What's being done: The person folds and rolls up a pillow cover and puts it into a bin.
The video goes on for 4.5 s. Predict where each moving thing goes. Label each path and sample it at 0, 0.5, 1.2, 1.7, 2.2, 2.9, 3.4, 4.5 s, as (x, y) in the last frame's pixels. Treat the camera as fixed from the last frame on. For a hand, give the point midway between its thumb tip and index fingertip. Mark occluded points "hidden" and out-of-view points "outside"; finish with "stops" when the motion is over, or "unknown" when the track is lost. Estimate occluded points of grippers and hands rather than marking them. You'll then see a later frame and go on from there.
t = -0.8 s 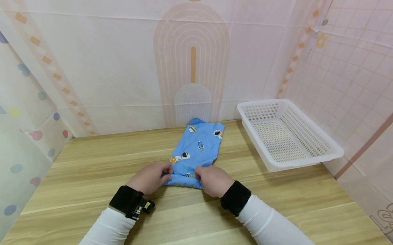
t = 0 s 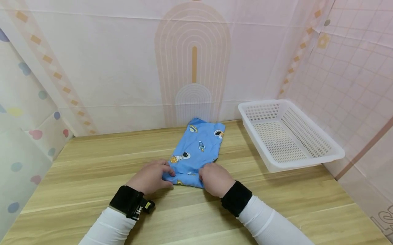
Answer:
left hand: (166, 181) (164, 179) (165, 175) (165, 171) (164, 171) (164, 174) (166, 178) (165, 174)
right hand: (195, 180) (193, 189) (196, 186) (197, 182) (196, 179) (196, 179) (195, 185) (198, 182)

